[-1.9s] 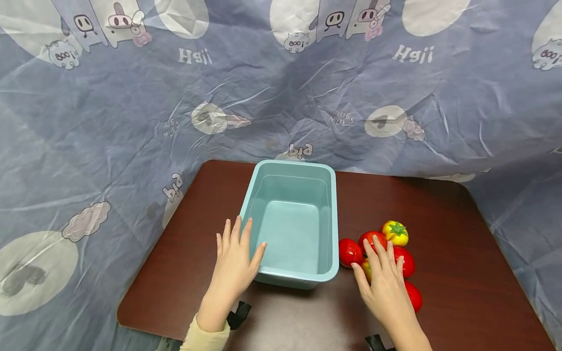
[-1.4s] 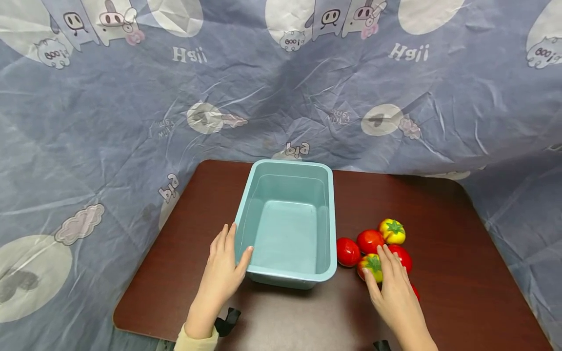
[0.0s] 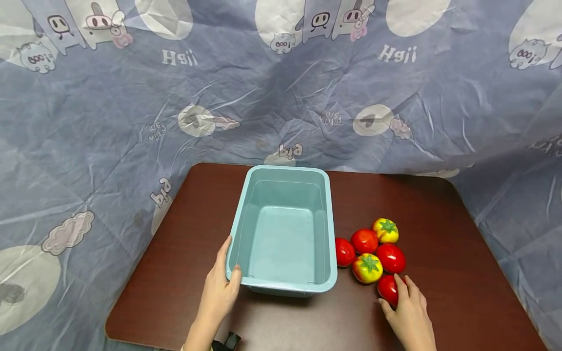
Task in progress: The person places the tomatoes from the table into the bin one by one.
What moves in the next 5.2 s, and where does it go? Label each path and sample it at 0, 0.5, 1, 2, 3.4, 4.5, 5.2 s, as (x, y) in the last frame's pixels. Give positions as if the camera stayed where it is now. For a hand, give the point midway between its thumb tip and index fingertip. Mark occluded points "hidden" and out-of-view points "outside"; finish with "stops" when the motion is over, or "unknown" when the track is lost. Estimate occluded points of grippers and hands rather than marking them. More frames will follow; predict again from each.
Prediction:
light blue plastic bin: (284, 229) (288, 235) (289, 238) stops
red and yellow tomato: (389, 289) (386, 283) (390, 280) (321, 229) (297, 292) stops
left hand: (239, 252) (243, 261) (244, 264) stops
right hand: (396, 289) (397, 287) (407, 281) (345, 227) (346, 240) (367, 263) (364, 270)

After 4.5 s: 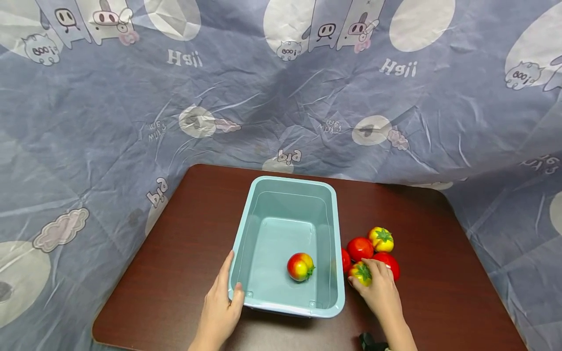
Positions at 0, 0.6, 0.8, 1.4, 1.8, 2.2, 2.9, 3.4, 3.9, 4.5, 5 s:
red and yellow tomato: (360, 275) (357, 279) (358, 280) (371, 268) (366, 250) (349, 241) (312, 254) (312, 262) (308, 268) (303, 234) (303, 234)
right hand: (363, 270) (360, 276) (362, 277) (374, 263) (369, 245) (350, 237) (310, 259) (310, 265) (310, 267) (314, 261) (360, 239)

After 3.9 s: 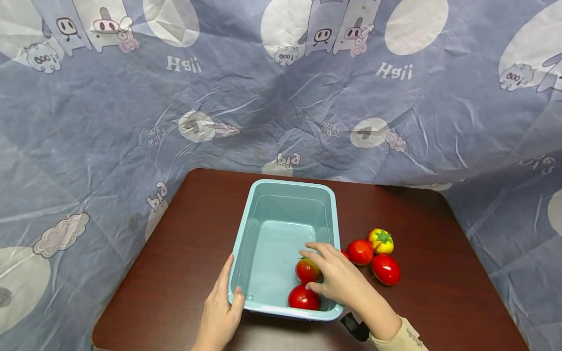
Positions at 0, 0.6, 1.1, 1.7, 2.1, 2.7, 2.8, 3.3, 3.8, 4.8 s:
red and yellow tomato: (307, 270) (303, 236) stops
red and yellow tomato: (344, 255) (344, 255) (344, 255) (346, 262) (344, 264) (345, 262) (346, 262) (346, 260) (357, 248) (351, 240)
right hand: (309, 269) (312, 263) (359, 240) (346, 258) (341, 260) (337, 260) (338, 261) (345, 258) (366, 245) (360, 238)

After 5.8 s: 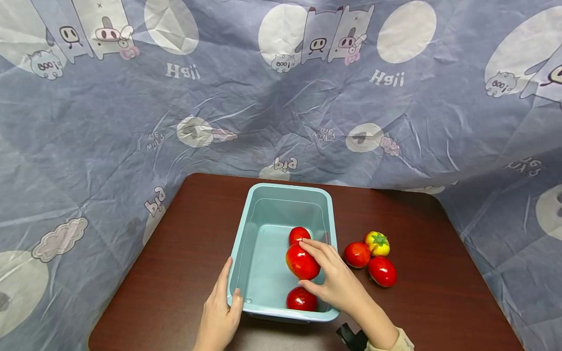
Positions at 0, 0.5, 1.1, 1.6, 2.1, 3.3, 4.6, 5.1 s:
red and yellow tomato: (382, 271) (382, 271) (382, 271) (382, 271) (382, 271) (382, 270) (384, 269) (379, 259)
right hand: (306, 264) (304, 269) (307, 271) (315, 265) (352, 253) (390, 270) (392, 266) (388, 257)

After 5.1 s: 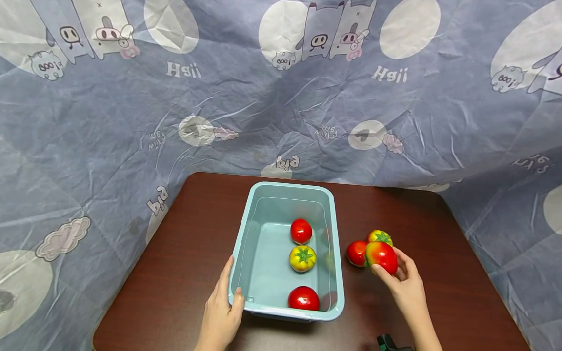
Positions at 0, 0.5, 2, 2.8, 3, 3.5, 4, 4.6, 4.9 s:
red and yellow tomato: (381, 258) (373, 248) (313, 264) (309, 278) stops
right hand: (391, 256) (384, 248) (315, 268) (314, 275) (314, 275) (342, 249) (371, 244) (370, 252) (365, 252)

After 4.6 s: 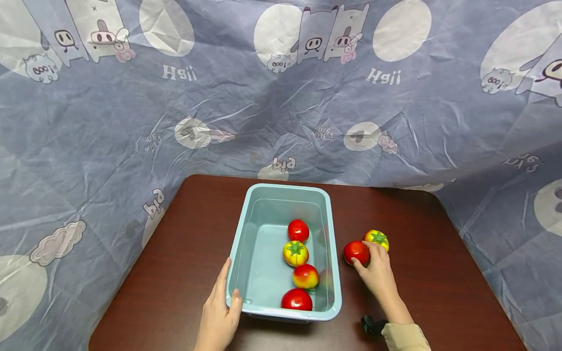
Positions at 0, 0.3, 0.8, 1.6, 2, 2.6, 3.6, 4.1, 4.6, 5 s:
red and yellow tomato: (357, 254) (355, 253) (352, 255) (351, 258) (354, 257) (363, 248) (340, 246) (297, 273) (285, 285) (285, 284)
right hand: (366, 252) (361, 252) (356, 255) (356, 257) (362, 254) (373, 245) (351, 243) (305, 270) (287, 287) (286, 288)

